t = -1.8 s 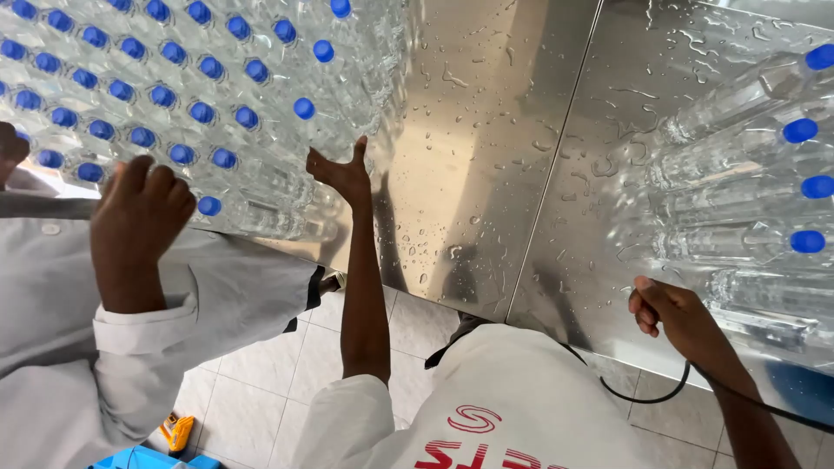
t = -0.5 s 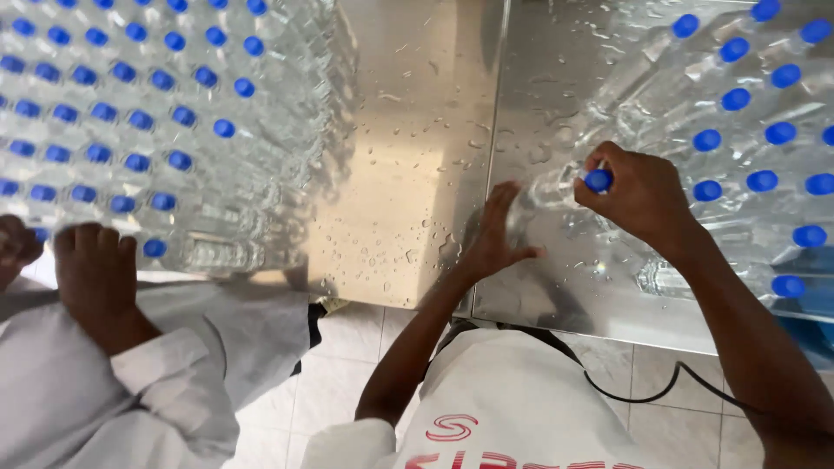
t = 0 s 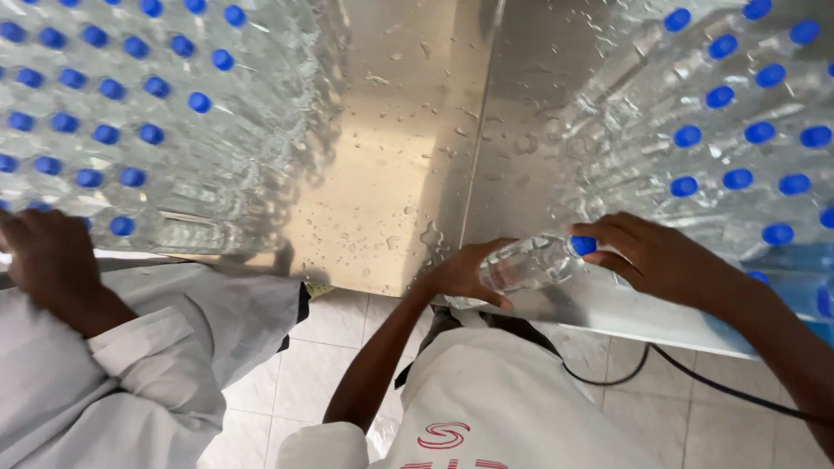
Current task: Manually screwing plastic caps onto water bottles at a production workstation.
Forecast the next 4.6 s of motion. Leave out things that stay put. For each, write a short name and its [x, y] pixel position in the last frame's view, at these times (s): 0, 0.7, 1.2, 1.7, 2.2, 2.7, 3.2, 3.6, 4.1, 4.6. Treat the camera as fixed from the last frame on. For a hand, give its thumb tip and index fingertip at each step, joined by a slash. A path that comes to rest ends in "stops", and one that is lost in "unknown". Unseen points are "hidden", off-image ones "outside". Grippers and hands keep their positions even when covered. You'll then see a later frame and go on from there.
clear water bottle with blue cap: [528, 264] [539, 278] [519, 312] [496, 332] [465, 271] [274, 207] [269, 104] stops
clear water bottle with blue cap: hidden hidden hidden hidden hidden hidden [618, 200] [621, 193] [590, 231] [512, 298]
left hand: [508, 309]/[523, 243] [525, 316]/[539, 255] [497, 341]/[528, 304] [477, 343]/[526, 336] [464, 291]/[483, 242] [331, 196]/[271, 200] [266, 182]/[226, 200] [310, 194]/[273, 202] [547, 297]/[550, 212] [490, 334]/[515, 281]
right hand: [593, 263]/[571, 231] [637, 242]/[645, 305] [602, 308]/[619, 301] [593, 341]/[609, 311] [532, 258]/[549, 283] [529, 277]/[528, 300] [530, 277]/[528, 290] [657, 176]/[677, 176] [588, 237]/[601, 225] [584, 305]/[576, 280]

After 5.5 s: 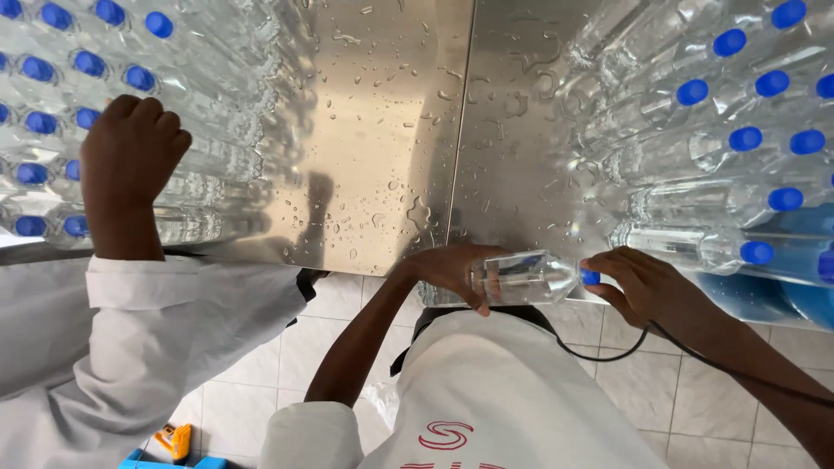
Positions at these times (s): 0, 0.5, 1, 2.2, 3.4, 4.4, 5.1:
clear water bottle with blue cap: [508, 279] [483, 318] [523, 297] [199, 211] [194, 204] [147, 227] [147, 227]
clear water bottle with blue cap: hidden hidden hidden hidden [635, 104] [522, 267] [494, 285]
left hand: [484, 315]/[511, 253] [451, 325]/[503, 320] [520, 320]/[520, 278] [237, 193]/[201, 238] [224, 196]/[177, 236] [500, 303]/[528, 244] [482, 316]/[505, 255]
right hand: [593, 290]/[586, 265] [557, 333]/[569, 301] [603, 270]/[609, 297] [521, 251]/[522, 265] [671, 82]/[685, 89] [608, 265]/[594, 239] [561, 289]/[566, 268]

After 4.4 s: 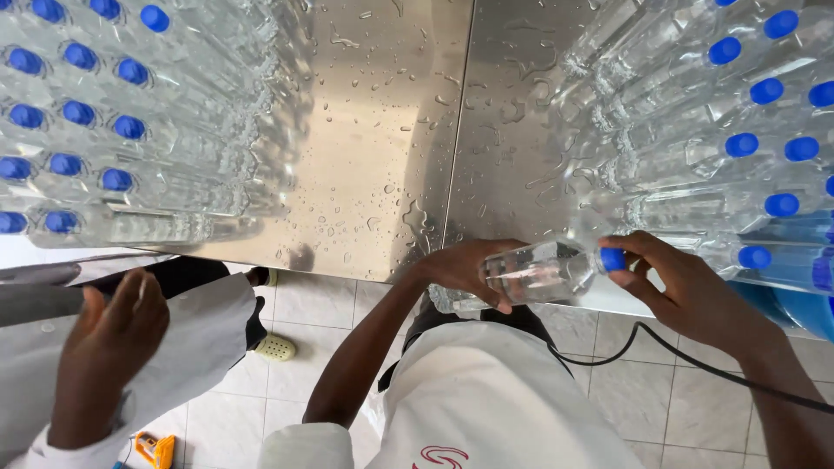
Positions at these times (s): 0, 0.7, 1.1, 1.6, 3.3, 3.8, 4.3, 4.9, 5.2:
clear water bottle with blue cap: [528, 275] [499, 293] [480, 304] [479, 273] hidden hidden hidden hidden hidden
clear water bottle with blue cap: [684, 251] [684, 251] [684, 251] [684, 251] [684, 251] [681, 255] [617, 260] [513, 250] [501, 249]
left hand: [507, 310]/[533, 252] [486, 324]/[509, 263] [456, 326]/[500, 289] [477, 273]/[500, 254] [472, 260]/[477, 249] unknown
right hand: [615, 274]/[600, 248] [567, 298]/[571, 277] [565, 273]/[571, 296] [539, 281]/[564, 297] [546, 222]/[559, 192] [710, 252]/[738, 249] [615, 268]/[635, 257] [603, 239]/[604, 220] [602, 256]/[593, 249]

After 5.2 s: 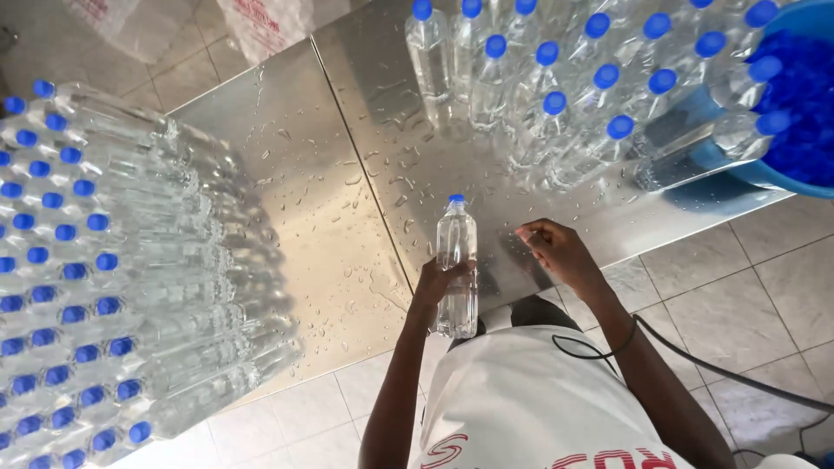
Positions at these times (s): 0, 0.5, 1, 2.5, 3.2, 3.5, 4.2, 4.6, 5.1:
clear water bottle with blue cap: [456, 270] [466, 266] [461, 291] [507, 294] [448, 235] [419, 229] [448, 235] [435, 237] [441, 288]
left hand: [477, 263]/[465, 254] [480, 275]/[472, 252] [461, 318]/[482, 278] [499, 325]/[514, 277] [455, 262]/[446, 213] [436, 252]/[406, 201] [443, 273]/[426, 217] [445, 269]/[422, 212] [423, 311]/[467, 281]
right hand: [525, 235]/[518, 231] [510, 216]/[504, 197] [513, 247]/[502, 227] [585, 265]/[559, 226] [498, 198]/[526, 202] [459, 165]/[484, 183] [479, 184]/[511, 200] [472, 182]/[495, 197] [468, 250]/[486, 231]

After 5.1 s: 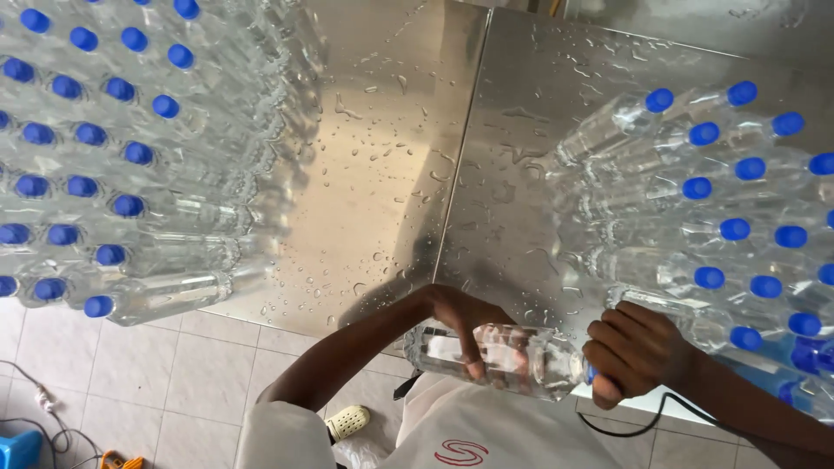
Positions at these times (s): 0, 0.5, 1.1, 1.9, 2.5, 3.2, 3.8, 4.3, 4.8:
clear water bottle with blue cap: [502, 358] [481, 279] [491, 274] [489, 263] outside outside outside hidden hidden
clear water bottle with blue cap: [607, 130] [607, 130] [607, 130] [607, 130] [607, 130] [607, 130] [607, 130] [607, 130] [565, 169]
left hand: [475, 370]/[520, 360] [488, 275]/[509, 265] [480, 307]/[505, 249] [483, 290]/[499, 223] outside outside outside/[285, 7] [577, 185]/[582, 97] [573, 198]/[561, 155]
right hand: [598, 381]/[601, 355] [533, 302]/[550, 321] [560, 297]/[577, 264] [572, 253]/[567, 283] [524, 293]/[536, 306] [519, 301]/[532, 311] [517, 301]/[529, 311] [516, 312]/[520, 314] [556, 340]/[556, 342]

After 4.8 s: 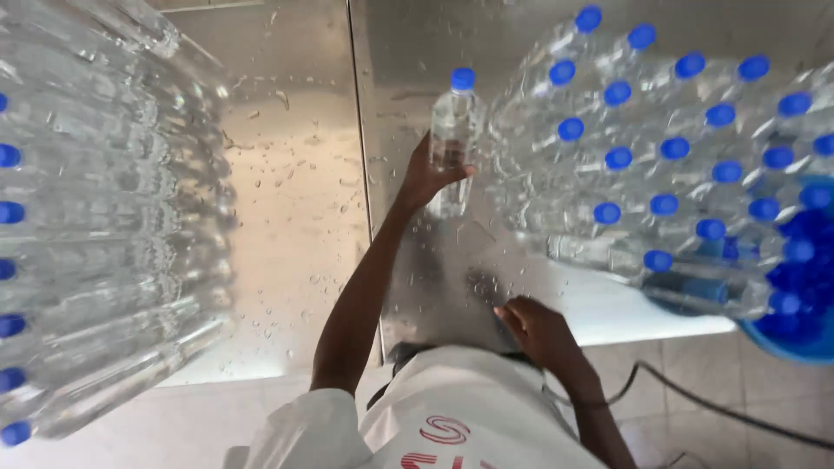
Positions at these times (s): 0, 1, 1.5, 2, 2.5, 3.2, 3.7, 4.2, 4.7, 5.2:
clear water bottle with blue cap: [453, 146] [441, 295] [434, 353] [421, 358] [404, 324] [209, 157] hidden hidden hidden hidden
clear water bottle with blue cap: [524, 115] hidden hidden hidden hidden hidden hidden hidden [509, 107] [435, 208]
left hand: [474, 171]/[452, 130] [458, 295]/[455, 284] [441, 394]/[461, 327] [412, 370]/[443, 350] [421, 357]/[420, 291] [262, 270]/[220, 251] [282, 377]/[289, 363] [267, 361]/[273, 344] [300, 294]/[305, 277] [424, 289]/[400, 218]
right hand: [499, 315]/[503, 315] [508, 285]/[507, 270] [506, 326]/[522, 311] [500, 339]/[506, 308] [481, 247]/[501, 276] [188, 117]/[197, 100] unknown

